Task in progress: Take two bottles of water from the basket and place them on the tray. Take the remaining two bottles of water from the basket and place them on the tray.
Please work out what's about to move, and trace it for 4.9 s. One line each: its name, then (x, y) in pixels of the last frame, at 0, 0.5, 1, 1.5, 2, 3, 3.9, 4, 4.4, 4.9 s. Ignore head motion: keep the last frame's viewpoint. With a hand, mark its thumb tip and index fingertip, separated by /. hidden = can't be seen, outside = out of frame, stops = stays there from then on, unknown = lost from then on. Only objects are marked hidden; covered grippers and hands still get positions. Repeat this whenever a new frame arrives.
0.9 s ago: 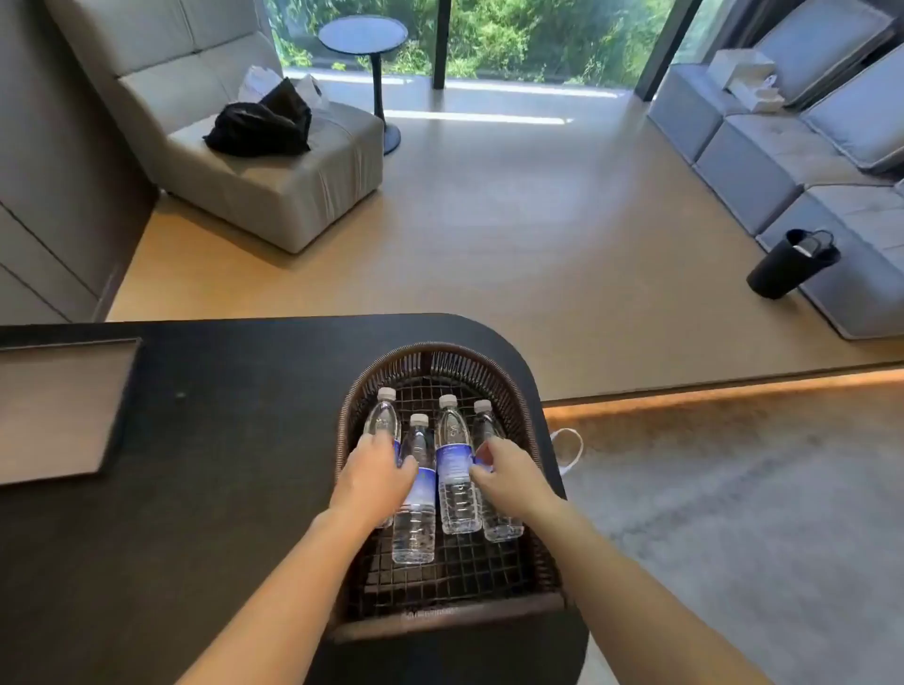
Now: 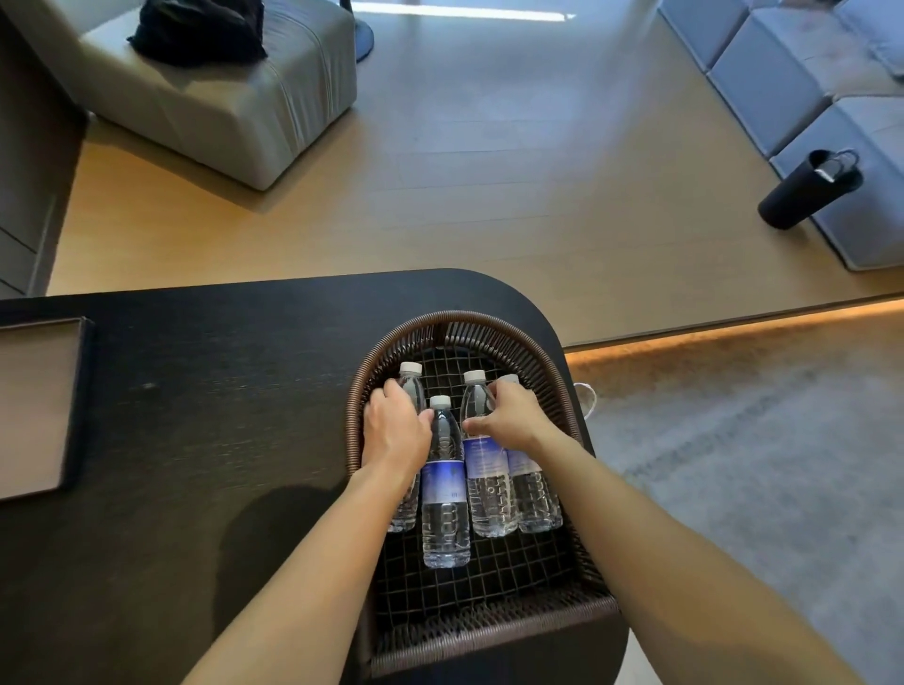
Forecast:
clear water bottle with blue label: (407, 441) (414, 479) (407, 564) outside outside outside outside outside outside outside
clear water bottle with blue label: (486, 455) (502, 489) (514, 574) outside outside outside outside outside outside outside
left hand: (427, 409)/(396, 388) (443, 470)/(413, 411) (444, 595)/(402, 501) outside outside outside outside outside outside outside
right hand: (459, 426)/(486, 411) (489, 486)/(507, 432) (488, 591)/(523, 510) outside outside outside outside outside outside outside/(13, 512)

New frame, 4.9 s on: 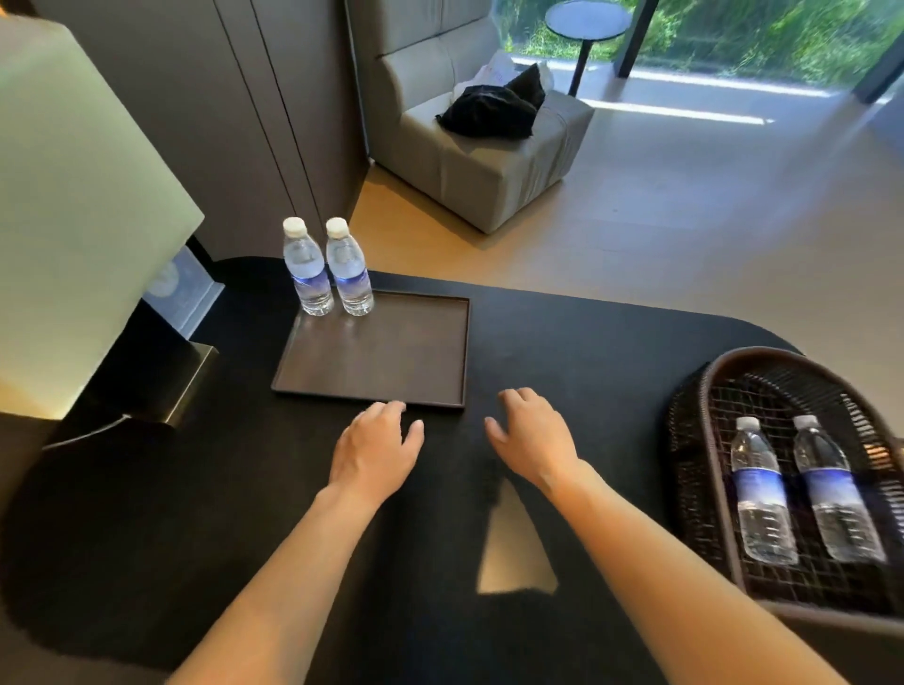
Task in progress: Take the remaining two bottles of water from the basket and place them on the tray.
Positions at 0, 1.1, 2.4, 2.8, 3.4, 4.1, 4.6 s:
clear water bottle with blue label: (760, 490) (761, 491) (769, 506) (828, 510) (711, 539) (372, 419) (304, 337)
clear water bottle with blue label: (833, 489) (832, 486) (854, 520) outside (813, 557) (476, 416) (368, 337)
left hand: (418, 418)/(403, 403) (803, 471)/(768, 467) (833, 497)/(812, 474) outside/(884, 476) (811, 595)/(774, 532) (387, 426)/(357, 388) (307, 335)/(281, 298)
right hand: (490, 416)/(504, 406) (864, 484)/(872, 495) (875, 507)/(891, 488) outside (872, 619)/outside (455, 431)/(481, 388) (333, 334)/(357, 304)

